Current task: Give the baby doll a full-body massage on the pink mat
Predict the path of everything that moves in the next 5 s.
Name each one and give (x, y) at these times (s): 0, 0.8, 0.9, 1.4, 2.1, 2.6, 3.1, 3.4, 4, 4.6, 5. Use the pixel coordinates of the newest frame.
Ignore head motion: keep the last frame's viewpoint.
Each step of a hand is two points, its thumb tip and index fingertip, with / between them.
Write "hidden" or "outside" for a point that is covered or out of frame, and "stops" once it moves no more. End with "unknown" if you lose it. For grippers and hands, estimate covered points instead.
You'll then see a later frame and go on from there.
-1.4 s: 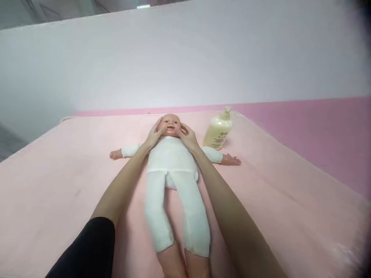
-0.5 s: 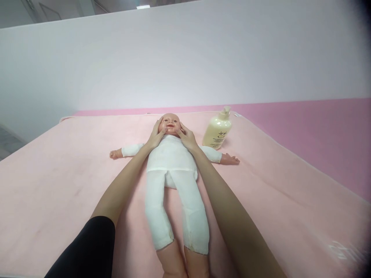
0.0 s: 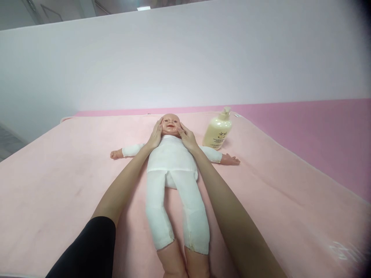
left hand: (161, 124)/(163, 117) (171, 132)/(162, 118) (171, 132)/(162, 118) (169, 129)/(162, 118) (167, 127)/(162, 117) (165, 126)/(162, 117) (163, 125)/(162, 118) (162, 125)/(162, 118) (159, 123)/(161, 117) (171, 131)/(162, 118) (168, 128)/(163, 117)
right hand: (177, 126)/(178, 121) (172, 130)/(176, 122) (171, 131)/(176, 122) (173, 129)/(178, 121) (174, 128)/(179, 121) (175, 128)/(179, 121) (176, 127)/(178, 121) (177, 126)/(177, 120) (180, 126)/(178, 121) (172, 131)/(177, 121) (174, 129)/(179, 121)

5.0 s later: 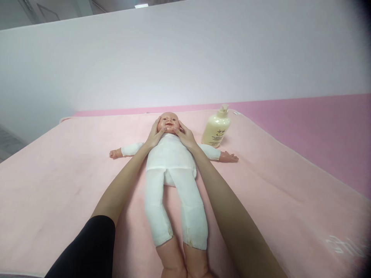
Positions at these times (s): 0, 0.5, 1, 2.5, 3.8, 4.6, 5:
left hand: (166, 126)/(161, 116) (161, 124)/(161, 116) (164, 124)/(162, 116) (163, 125)/(161, 116) (148, 140)/(151, 134) (149, 149)/(155, 150) (140, 146)/(146, 143)
right hand: (172, 127)/(178, 120) (175, 126)/(177, 119) (176, 125)/(177, 120) (174, 126)/(177, 119) (190, 146)/(183, 141) (188, 151)/(186, 150) (187, 149)/(184, 148)

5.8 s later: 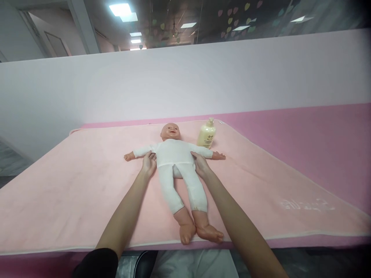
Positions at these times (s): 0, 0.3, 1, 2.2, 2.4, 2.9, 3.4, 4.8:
left hand: (152, 152)/(153, 150) (152, 152)/(153, 151) (159, 154)/(156, 153) (207, 121)/(215, 125) (203, 130)/(205, 137) (186, 162)/(187, 155) (176, 152)/(171, 147) (181, 160)/(182, 151)
right hand: (189, 153)/(188, 151) (195, 153)/(192, 150) (192, 154)/(192, 152) (216, 127)/(209, 118) (216, 126)/(208, 119) (200, 127)/(191, 122) (181, 155)/(176, 153) (187, 147)/(184, 144)

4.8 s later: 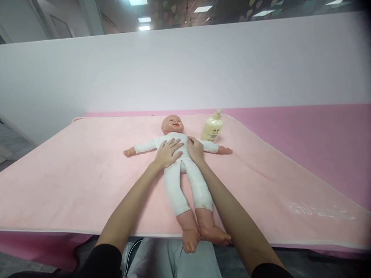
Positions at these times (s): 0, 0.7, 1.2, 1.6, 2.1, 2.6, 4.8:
left hand: (182, 152)/(184, 144) (162, 144)/(165, 138) (165, 152)/(174, 148) (182, 153)/(188, 148) (167, 142)/(163, 137) (160, 141)/(150, 136) (139, 139)/(137, 139)
right hand: (190, 140)/(187, 137) (170, 149)/(163, 148) (179, 140)/(181, 135) (192, 138)/(186, 138) (175, 150)/(168, 153) (173, 140)/(180, 134) (216, 140)/(215, 137)

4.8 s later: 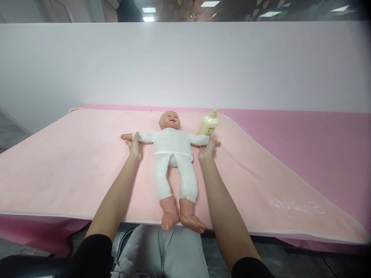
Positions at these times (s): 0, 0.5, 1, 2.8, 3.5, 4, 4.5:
left hand: (137, 133)/(135, 132) (140, 133)/(134, 132) (152, 138)/(148, 123) (154, 141)/(162, 131) (146, 138)/(130, 129) (153, 143)/(161, 130) unknown
right hand: (211, 137)/(211, 135) (211, 135)/(215, 133) (196, 139)/(206, 130) (189, 142)/(184, 130) unknown

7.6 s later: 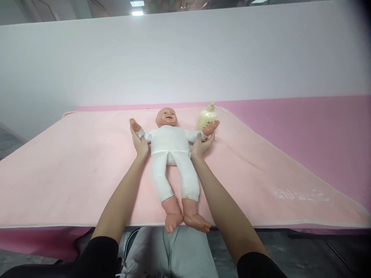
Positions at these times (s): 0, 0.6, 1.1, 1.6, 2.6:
left hand: (142, 136)/(130, 124) (150, 140)/(157, 128) unknown
right hand: (200, 135)/(212, 129) (189, 139)/(182, 129) (205, 135)/(214, 133) (194, 136)/(200, 124) (196, 136)/(201, 127)

